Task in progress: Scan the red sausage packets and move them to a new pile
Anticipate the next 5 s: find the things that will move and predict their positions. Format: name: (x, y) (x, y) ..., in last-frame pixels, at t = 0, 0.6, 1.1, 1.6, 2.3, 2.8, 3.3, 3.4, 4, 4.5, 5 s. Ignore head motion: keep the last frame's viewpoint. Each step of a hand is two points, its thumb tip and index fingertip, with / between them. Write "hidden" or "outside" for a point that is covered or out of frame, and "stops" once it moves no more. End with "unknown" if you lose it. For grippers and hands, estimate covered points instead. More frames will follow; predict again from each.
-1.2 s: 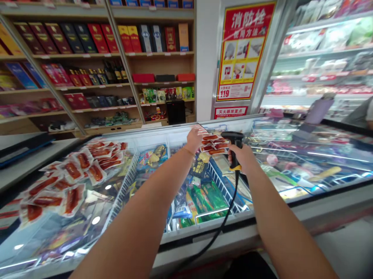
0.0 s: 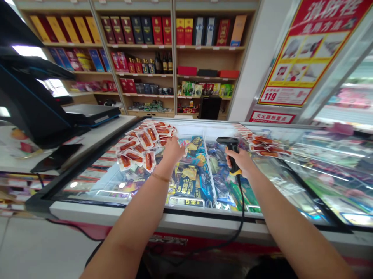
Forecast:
black and yellow barcode scanner: (231, 152) (224, 158) (217, 159) (210, 162) (226, 155) (307, 148) (289, 149) (278, 148) (228, 152) (232, 156) (224, 159)
red sausage packet: (183, 150) (183, 151) (189, 144) (189, 141) (193, 144) hidden hidden hidden hidden hidden hidden
red sausage packet: (149, 161) (149, 161) (149, 161) (149, 161) (149, 161) (149, 161) (149, 161) (149, 161) (172, 158) (196, 155) (196, 155)
left hand: (183, 146)/(177, 140) (182, 157)/(177, 153) (182, 144)/(183, 144) (182, 141)/(183, 141) (187, 144)/(188, 144) unknown
right hand: (224, 150)/(227, 150) (216, 158)/(221, 158) (210, 162)/(215, 162) (206, 169)/(208, 168) (220, 156)/(223, 156) (293, 144)/(299, 147) (278, 146)/(284, 149) (268, 145)/(273, 148) (221, 151)/(225, 151) (224, 155)/(227, 155) (217, 160)/(221, 159)

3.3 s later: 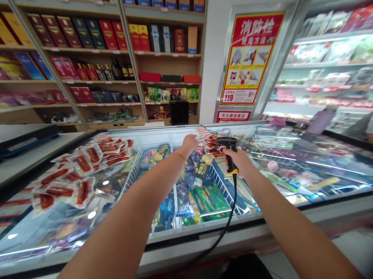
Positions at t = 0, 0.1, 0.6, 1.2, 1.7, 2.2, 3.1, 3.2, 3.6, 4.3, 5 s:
black and yellow barcode scanner: (230, 152) (220, 153) (175, 165) (179, 169) (170, 174) (165, 177) (160, 179) (163, 178) (227, 168) (200, 169) (167, 173)
red sausage packet: (83, 192) (83, 192) (117, 182) (147, 173) (148, 173) (146, 169) (143, 161) (144, 163) (196, 159) (227, 162) (227, 162)
right hand: (221, 150)/(226, 152) (212, 151)/(217, 153) (168, 165)/(173, 165) (170, 170)/(175, 168) (162, 177)/(169, 175) (157, 182)/(165, 178) (153, 188)/(158, 184) (156, 185)/(162, 181) (216, 168)/(222, 168) (192, 169)/(197, 169) (159, 173)/(163, 173)

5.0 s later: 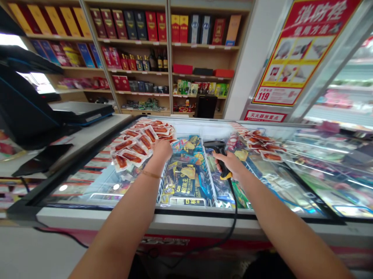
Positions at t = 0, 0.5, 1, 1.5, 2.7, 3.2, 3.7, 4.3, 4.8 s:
black and yellow barcode scanner: (219, 156) (220, 156) (214, 158) (207, 161) (313, 166) (242, 150) (221, 156) (218, 158) (212, 159)
red sausage packet: (170, 142) (186, 153) (183, 143) (184, 142) (268, 149) (267, 154) stops
red sausage packet: hidden hidden (164, 137) (164, 137) (164, 137) (164, 137) (168, 140) (184, 150) (187, 139)
left hand: (169, 148)/(169, 148) (182, 157)/(177, 154) (177, 145)/(177, 143) (177, 144)/(177, 141) (259, 143)/(256, 140) (187, 146)/(183, 142) (169, 151)/(171, 150) (180, 156)/(174, 149) (179, 139)/(180, 137)
right hand: (212, 155)/(215, 155) (211, 155)/(215, 156) (207, 160)/(211, 161) (202, 168)/(205, 168) (299, 162)/(303, 163) (233, 149)/(237, 150) (213, 155)/(216, 156) (210, 158)/(214, 159) (205, 165)/(208, 163)

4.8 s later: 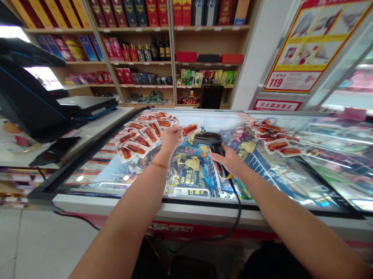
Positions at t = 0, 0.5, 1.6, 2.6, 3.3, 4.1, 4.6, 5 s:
black and yellow barcode scanner: (216, 150) (214, 149) (328, 152) (214, 146) (215, 147) (217, 146) (215, 148) (213, 149)
red sausage packet: (190, 129) (192, 128) (284, 132) (268, 138) stops
red sausage packet: (150, 135) (150, 135) (150, 135) hidden hidden hidden (183, 141) (183, 136)
left hand: (182, 130)/(183, 128) (183, 129)/(186, 126) (268, 132)/(265, 127) (169, 143)/(160, 139) (170, 145)/(162, 141) unknown
right hand: (208, 155)/(212, 153) (208, 156)/(211, 155) (310, 148)/(317, 150) (205, 146)/(210, 145) (208, 148)/(212, 147) (209, 146)/(214, 146) (207, 149)/(212, 148) (204, 151)/(211, 151)

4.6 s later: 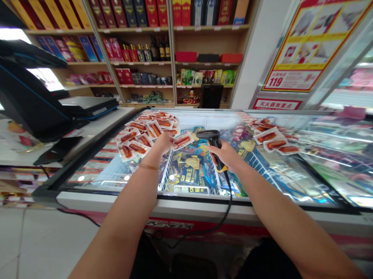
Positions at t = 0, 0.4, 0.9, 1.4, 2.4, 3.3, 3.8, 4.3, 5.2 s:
black and yellow barcode scanner: (214, 146) (212, 147) (205, 148) (205, 148) (325, 149) (222, 139) (223, 144) stops
red sausage packet: (183, 140) (182, 135) (182, 128) (182, 128) (280, 132) (283, 140) stops
red sausage packet: (156, 129) (156, 129) (156, 129) (156, 129) (156, 129) (156, 129) hidden hidden (191, 149)
right hand: (206, 147)/(211, 147) (204, 149)/(210, 149) (198, 154)/(204, 153) (198, 155)/(202, 154) (310, 145)/(315, 146) (214, 137)/(218, 138) (215, 142)/(219, 142) stops

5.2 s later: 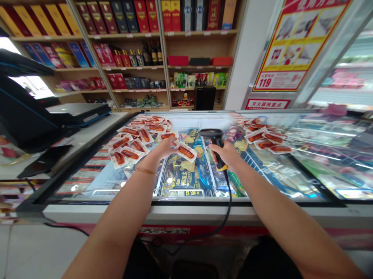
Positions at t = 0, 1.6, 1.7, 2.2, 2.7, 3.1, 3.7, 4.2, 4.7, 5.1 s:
black and yellow barcode scanner: (216, 145) (204, 152) (205, 151) (283, 143) (307, 143) (245, 137) (217, 147) (213, 149) (204, 152) (204, 152)
red sausage packet: (186, 152) (182, 135) (182, 136) (232, 132) hidden hidden hidden hidden hidden hidden
red sausage packet: (167, 136) (167, 136) (167, 136) (167, 136) (167, 136) (171, 138) (177, 141) (180, 137) (179, 133) (179, 133)
left hand: (178, 151)/(178, 140) (172, 136)/(172, 136) (174, 137)/(174, 138) (223, 132)/(222, 133) unknown
right hand: (207, 145)/(213, 146) (199, 159)/(202, 157) (200, 156)/(203, 155) (271, 141)/(277, 144) (291, 140)/(298, 144) (235, 136)/(240, 138) (209, 146)/(212, 146) (205, 150)/(211, 151) (199, 158)/(204, 158) (200, 159)/(202, 157)

